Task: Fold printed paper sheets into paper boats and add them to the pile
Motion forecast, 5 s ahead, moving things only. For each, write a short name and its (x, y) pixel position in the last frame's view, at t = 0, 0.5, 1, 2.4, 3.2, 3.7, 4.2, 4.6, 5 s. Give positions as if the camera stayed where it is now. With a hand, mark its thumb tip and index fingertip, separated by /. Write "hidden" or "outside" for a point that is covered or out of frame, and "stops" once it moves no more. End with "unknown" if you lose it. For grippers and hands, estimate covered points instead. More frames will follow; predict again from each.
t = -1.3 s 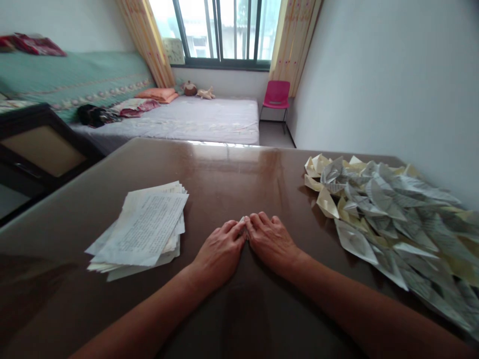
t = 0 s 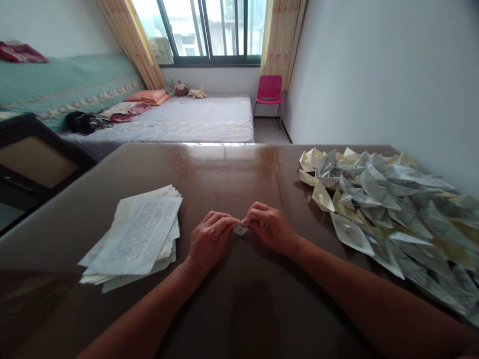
folded printed paper boat: (240, 228) (239, 211) (238, 212) (243, 227) (243, 223) (241, 226) (241, 223) (242, 234) (252, 241)
left hand: (235, 226)/(238, 225) (221, 211)/(222, 211) (229, 224)/(229, 205) (240, 237)/(239, 235) (236, 226)/(232, 229) (239, 229)/(236, 231) (235, 226)/(234, 231) (235, 236)/(235, 238) (239, 243)/(250, 238)
right hand: (248, 222)/(246, 229) (255, 204)/(256, 206) (254, 208)/(253, 209) (249, 229)/(251, 227) (248, 223)/(255, 222) (244, 232)/(244, 221) (240, 230)/(249, 227) (254, 235)/(255, 235) (266, 242)/(259, 240)

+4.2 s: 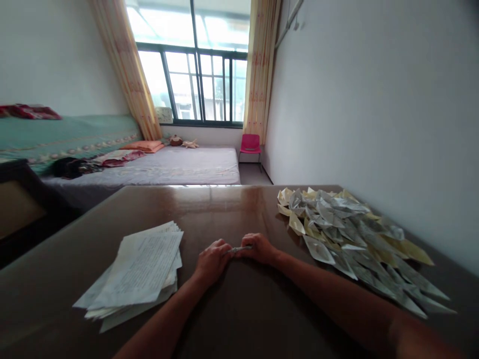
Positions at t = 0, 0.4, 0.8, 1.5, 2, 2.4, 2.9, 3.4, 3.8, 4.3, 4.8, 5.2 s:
folded printed paper boat: (237, 250) (238, 259) (247, 262) (389, 247) hidden hidden hidden hidden hidden hidden hidden hidden
white printed paper sheet: (144, 265) (144, 265) (144, 265) (144, 265) (144, 265) (144, 265) (143, 262) (150, 257) (184, 231) (239, 236) (232, 231) (231, 232)
left hand: (232, 252)/(231, 258) (233, 260)/(232, 263) (237, 263)/(245, 260) (235, 262)/(241, 257) (223, 255)/(232, 250) (179, 246)/(169, 235) (177, 239)/(166, 236) (176, 236)/(165, 238) (189, 233)/(190, 234) (225, 254)/(232, 254) (221, 242)/(217, 227) (221, 242)/(224, 239)
right hand: (236, 256)/(243, 254) (248, 259)/(249, 260) (258, 262)/(253, 262) (385, 242)/(382, 242) (326, 242)/(318, 235) (249, 273)/(243, 277) (240, 263)/(235, 268) (242, 261)/(236, 266) (246, 247)/(240, 242) (254, 247)/(248, 246) (246, 231)/(249, 236) (244, 229)/(247, 231)

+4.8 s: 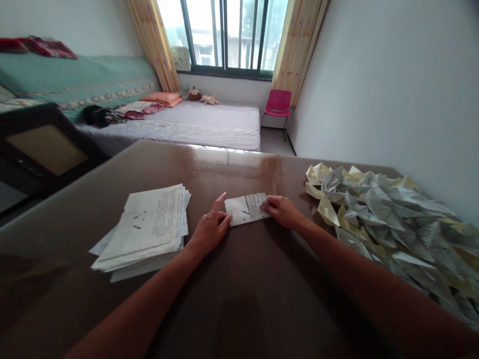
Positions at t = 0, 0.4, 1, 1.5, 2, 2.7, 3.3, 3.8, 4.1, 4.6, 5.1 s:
white printed paper sheet: (246, 208) (245, 207) (244, 207) (245, 206) (248, 203) (251, 205) (251, 205) (245, 207) (254, 221) (251, 217) (248, 216)
left hand: (231, 217)/(229, 198) (231, 217)/(235, 212) (232, 218)/(234, 215) (234, 226)/(246, 218) (236, 231)/(250, 220) (232, 230)/(238, 224) (230, 226)/(234, 223) (234, 225)/(239, 218) (240, 234)/(248, 231) (231, 234)/(241, 232) (230, 234)/(239, 231)
right hand: (261, 208)/(265, 214) (259, 205)/(262, 207) (257, 202)/(262, 204) (255, 202)/(262, 203) (257, 219)/(249, 213) (269, 206)/(265, 199) (265, 221)/(253, 200) (258, 219)/(258, 219) (264, 236)/(254, 233) (258, 216)/(266, 220) (254, 213)/(262, 215)

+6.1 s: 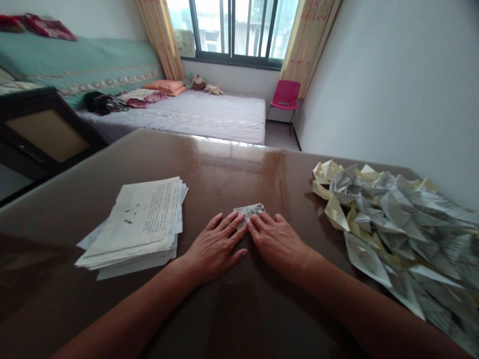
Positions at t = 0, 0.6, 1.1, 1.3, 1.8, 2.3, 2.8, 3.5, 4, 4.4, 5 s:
white printed paper sheet: (249, 214) (249, 217) (248, 215) (255, 206) (251, 216) (244, 214) (244, 213) (245, 213) (244, 212) (242, 216) (246, 223)
left hand: (245, 254)/(251, 226) (237, 241)/(240, 232) (236, 236)/(232, 221) (238, 235)/(239, 207) (238, 232)/(244, 229) (235, 235)/(242, 231) (233, 235)/(238, 231) (234, 238)/(245, 229) (234, 237)/(244, 228) (231, 232)/(240, 225) (243, 244)/(246, 242)
right hand: (255, 235)/(248, 225) (265, 234)/(261, 236) (260, 210)/(258, 206) (264, 196)/(263, 196) (253, 205)/(253, 194) (253, 230)/(253, 232) (254, 223)/(264, 226) (255, 222)/(255, 219) (260, 230)/(259, 231) (263, 211)/(259, 214) (255, 232)/(248, 224)

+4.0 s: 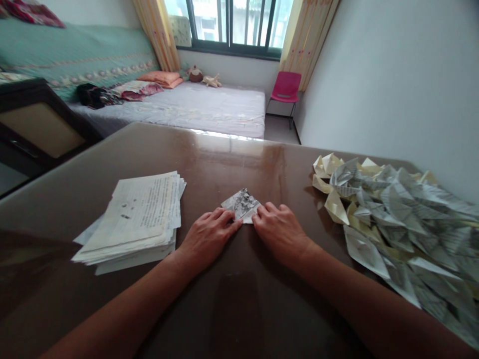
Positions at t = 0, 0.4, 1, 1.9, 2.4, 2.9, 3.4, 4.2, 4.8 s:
white printed paper sheet: (243, 206) (241, 210) (246, 217) (245, 214) (247, 214) (247, 217) (247, 215) (243, 213) (243, 209)
left hand: (233, 232)/(243, 222) (230, 226)/(239, 219) (242, 238)/(245, 236) (239, 224)/(235, 217) (240, 222)/(240, 216) (240, 223)/(239, 215) (240, 223)/(240, 212) (240, 238)/(254, 227) (239, 238)/(259, 228)
right hand: (260, 224)/(259, 225) (263, 205)/(259, 208) (255, 225)/(248, 218) (256, 229)/(247, 227) (253, 212)/(246, 208) (249, 210)/(246, 209) (247, 210)/(248, 210) (248, 209)/(249, 211) (248, 217)/(255, 215)

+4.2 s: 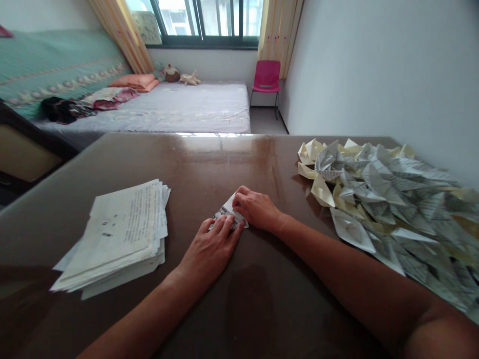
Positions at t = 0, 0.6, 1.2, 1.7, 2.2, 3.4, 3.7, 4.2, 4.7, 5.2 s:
white printed paper sheet: (231, 212) (230, 209) (228, 215) (221, 217) (227, 212) (240, 218) (238, 222) (232, 220) stops
left hand: (230, 238)/(244, 224) (229, 238)/(248, 225) (217, 214)/(216, 202) (221, 225)/(225, 214) (224, 222)/(227, 218) (221, 226)/(227, 218) (224, 231)/(228, 219) (227, 236)/(230, 221) (225, 237)/(228, 219) (225, 235)/(228, 224)
right hand: (236, 208)/(237, 209) (237, 216)/(244, 213) (241, 224)/(237, 215) (237, 213)/(235, 214) (242, 217)/(239, 219) (244, 192)/(245, 201) (237, 223)/(235, 217) (239, 241)/(231, 220) (240, 222)/(234, 218) (240, 232)/(230, 219)

